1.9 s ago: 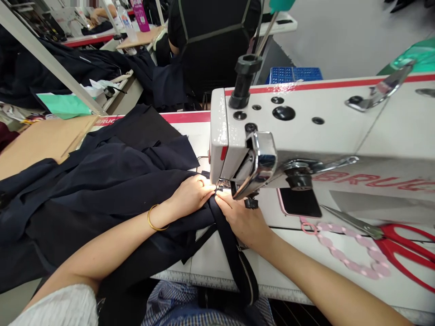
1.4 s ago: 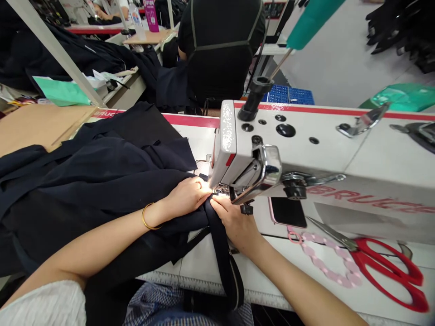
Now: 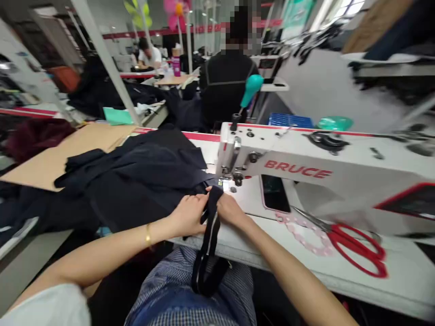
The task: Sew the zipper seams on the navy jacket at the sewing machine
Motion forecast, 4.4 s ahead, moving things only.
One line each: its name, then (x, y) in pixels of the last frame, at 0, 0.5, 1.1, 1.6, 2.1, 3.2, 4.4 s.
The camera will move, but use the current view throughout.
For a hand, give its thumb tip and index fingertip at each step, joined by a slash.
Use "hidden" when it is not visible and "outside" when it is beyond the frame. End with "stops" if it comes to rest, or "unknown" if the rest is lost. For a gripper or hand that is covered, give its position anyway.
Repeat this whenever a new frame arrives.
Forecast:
navy jacket: (139, 181) (145, 177) (153, 176) (149, 172) (152, 177) (197, 172) (156, 167)
long dark zipper strip: (209, 235) (183, 212) (181, 228) (174, 227) (175, 237) hidden hidden
left hand: (208, 221)/(210, 200) (179, 176)/(183, 175) (197, 219)/(199, 213) (213, 189)/(206, 194) (192, 195)/(197, 193) (210, 196)/(214, 195) (208, 193)/(215, 197)
right hand: (211, 196)/(203, 193) (210, 211)/(209, 212) (210, 214)/(207, 217) (200, 221)/(198, 219) (208, 234)/(208, 233) (218, 206)/(217, 202) (223, 207)/(217, 205)

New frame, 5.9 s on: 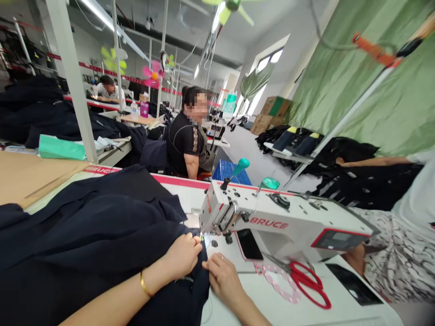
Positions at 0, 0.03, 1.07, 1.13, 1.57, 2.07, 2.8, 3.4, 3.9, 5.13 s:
navy jacket: (99, 240) (102, 234) (170, 221) (169, 221) (165, 221) (168, 221) (166, 220) (167, 219) (134, 228) (128, 244)

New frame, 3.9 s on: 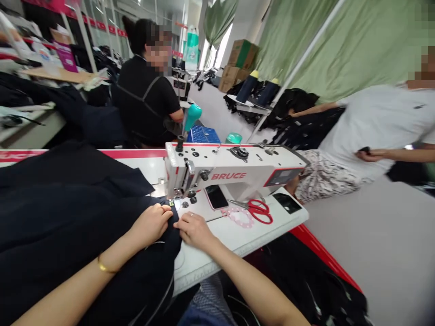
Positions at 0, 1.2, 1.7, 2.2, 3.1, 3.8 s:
navy jacket: (78, 217) (68, 238) (96, 213) (117, 195) (82, 227) (83, 224)
long dark zipper strip: hidden (154, 303) hidden hidden (164, 285) (162, 284)

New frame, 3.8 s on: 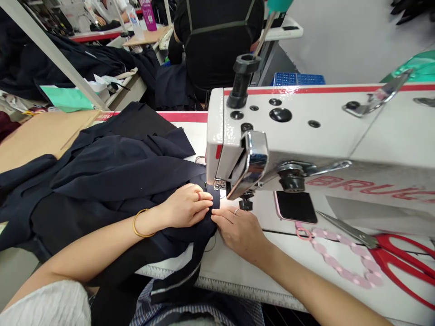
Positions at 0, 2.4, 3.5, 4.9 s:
navy jacket: (122, 186) (115, 211) (135, 197) (138, 190)
long dark zipper strip: (180, 279) hidden (234, 281) (215, 259)
left hand: (208, 209)/(213, 205) (94, 164)/(118, 143) (188, 214)/(195, 208) (196, 198)/(213, 194)

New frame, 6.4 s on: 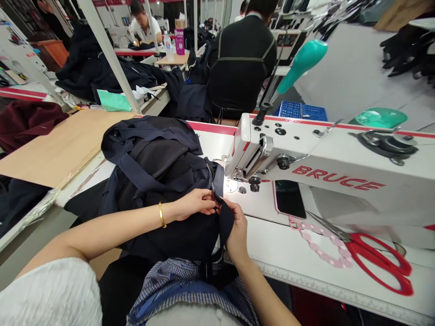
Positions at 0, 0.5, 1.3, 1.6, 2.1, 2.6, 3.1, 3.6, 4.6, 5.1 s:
navy jacket: (160, 181) (161, 188) (165, 180) (162, 180) (166, 174) (170, 172) (171, 172) (169, 173) (157, 195) (146, 185)
long dark zipper strip: (224, 222) (226, 218) (213, 231) (216, 232) (223, 227) (228, 222) (229, 223) (227, 224) (167, 290) (21, 243)
left hand: (219, 205)/(221, 203) (218, 207)/(215, 208) (211, 191)/(217, 190) (215, 185)/(221, 186) (219, 184)/(220, 188) (227, 180)/(222, 184) (224, 182)/(222, 184) (223, 181)/(219, 184) outside (23, 234)/(42, 216)
right hand: (221, 209)/(221, 201) (220, 212)/(219, 199) (221, 216)/(210, 205) (225, 200)/(220, 196) (231, 203)/(223, 200) (235, 199)/(226, 197) (237, 199)/(227, 198) (236, 198)/(228, 197) (201, 255)/(199, 260) outside

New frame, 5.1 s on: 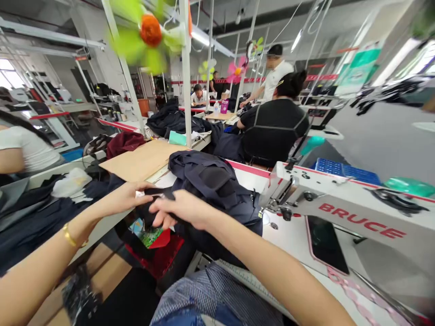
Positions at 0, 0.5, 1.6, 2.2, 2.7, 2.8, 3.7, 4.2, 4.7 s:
navy jacket: (211, 190) (211, 206) (206, 191) (204, 197) (216, 190) (213, 193) (217, 194) stops
long dark zipper strip: (160, 197) (230, 194) (232, 234) (234, 229) (240, 214) (243, 216) (231, 203) (217, 208) (213, 214)
left hand: (153, 195)/(157, 191) (210, 198)/(211, 190) (200, 219)/(202, 218) (195, 182)/(204, 177) (211, 170)/(218, 168) (216, 214)/(223, 214) (212, 216)/(218, 218) (209, 215)/(213, 218) (208, 216)/(211, 215)
right hand: (156, 204)/(153, 214) (219, 158)/(214, 157) (214, 208)/(218, 206) (228, 200)/(226, 201) (238, 194)/(237, 189) (244, 197)/(241, 186) (228, 213)/(235, 196) (229, 214)/(223, 202) (226, 224)/(217, 213)

